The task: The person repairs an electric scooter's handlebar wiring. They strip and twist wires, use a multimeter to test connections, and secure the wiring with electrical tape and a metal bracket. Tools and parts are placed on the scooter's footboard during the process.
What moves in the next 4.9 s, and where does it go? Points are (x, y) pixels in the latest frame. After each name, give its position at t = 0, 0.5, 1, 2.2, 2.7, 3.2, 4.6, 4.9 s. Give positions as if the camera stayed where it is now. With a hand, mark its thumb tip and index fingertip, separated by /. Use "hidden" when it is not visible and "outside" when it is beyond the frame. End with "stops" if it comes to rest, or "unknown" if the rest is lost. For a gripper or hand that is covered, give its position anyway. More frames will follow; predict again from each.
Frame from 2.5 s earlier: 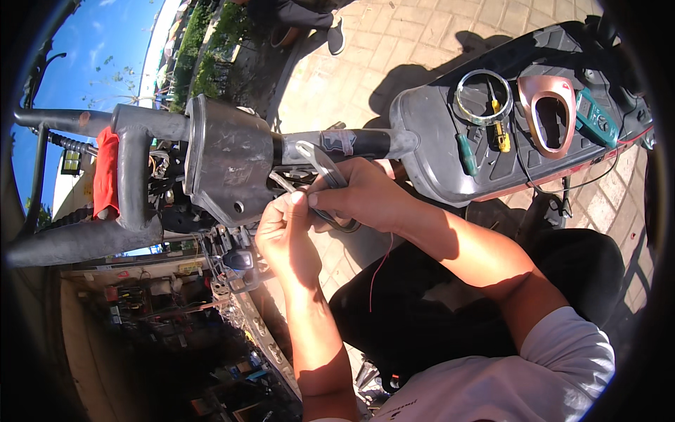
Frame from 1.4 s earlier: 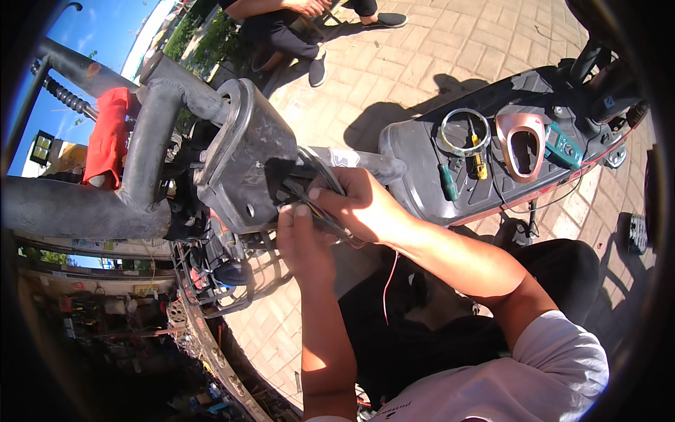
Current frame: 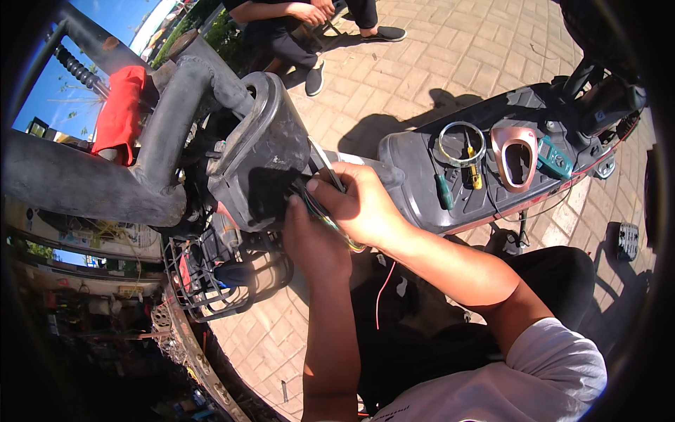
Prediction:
gray metal utility knife: (327, 167) (332, 168) (340, 166) (342, 191) (385, 165) (352, 166) (344, 159) (346, 164)
multicolored scooter wire bundle: (322, 214) (325, 216) (333, 214) (337, 231) (345, 226) (345, 229) (346, 222) (350, 223)
left hand: (290, 197)/(309, 180) (289, 199)/(306, 178) (304, 203)/(312, 184) (308, 205)/(317, 199) (310, 200)/(324, 193) (307, 202)/(325, 197) (323, 190)/(330, 195) (329, 189)/(330, 192)
right hand: (310, 188)/(314, 198) (311, 186)/(318, 202) (325, 195)/(325, 203) (332, 201)/(330, 207) (332, 177)/(342, 170) (307, 182)/(316, 178) (302, 165)/(307, 161) (301, 166)/(306, 161)

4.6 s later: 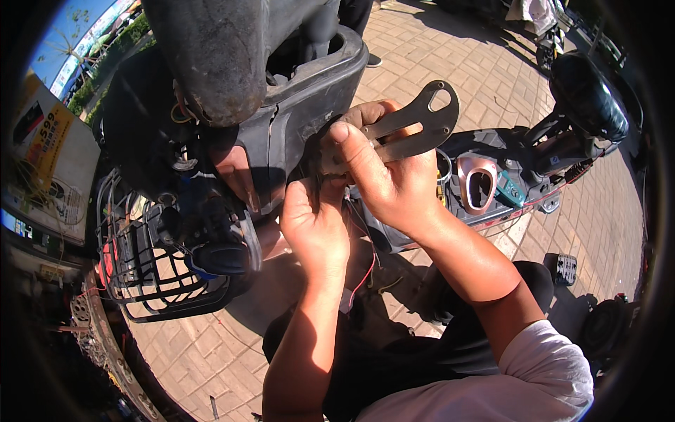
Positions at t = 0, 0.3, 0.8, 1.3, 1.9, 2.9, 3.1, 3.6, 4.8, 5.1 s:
gray metal utility knife: (388, 137) (393, 141) (362, 151) (366, 143) (429, 147) (392, 176) (330, 168) (361, 139) (504, 146) (520, 163)
multicolored scooter wire bundle: (348, 211) (351, 213) (334, 220) (328, 212) (341, 211) (347, 211) (348, 230) (345, 220) (339, 222) (345, 223)
left hand: (329, 174)/(333, 180) (336, 174)/(334, 178) (300, 175)/(313, 163) (291, 174)/(313, 157) (316, 180)/(321, 165) (318, 176)/(321, 163) (309, 178)/(319, 167) (309, 160)/(318, 147) (294, 155)/(287, 152) (303, 153)/(303, 157)
right hand: (341, 133)/(343, 132) (343, 132)/(345, 131) (322, 171)/(330, 173) (318, 164)/(318, 168) (432, 113)/(384, 134) (351, 170)/(357, 152) (327, 175)/(324, 153) (326, 148)/(324, 150) (485, 180)/(488, 175) (397, 297)/(398, 295)

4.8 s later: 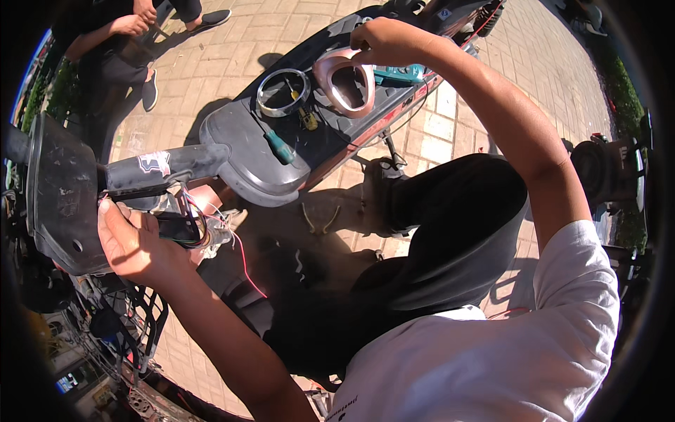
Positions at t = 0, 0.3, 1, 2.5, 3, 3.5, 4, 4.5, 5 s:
gray metal utility knife: (362, 23) (394, 33) stops
yellow and black cutting pliers: (320, 223) (320, 223) (329, 246) (200, 163) (168, 164) stops
multicolored scooter wire bundle: (190, 219) (190, 220) (182, 214) (192, 230) (187, 235) (189, 233) (190, 231) (189, 219) (188, 220)
left hand: (108, 200)/(112, 195) (108, 196)/(117, 193) (121, 199)/(129, 186) (120, 197)/(124, 179) (121, 198)/(129, 192) (121, 197)/(128, 185) (110, 196)/(128, 199) stops
right hand: (359, 72)/(365, 64) (345, 229)/(346, 225) (327, 234)/(339, 228) (208, 200)/(218, 160) (189, 182)/(170, 158) (186, 186)/(170, 165) (183, 185)/(168, 163) (179, 180)/(161, 160) (179, 182)/(170, 164)

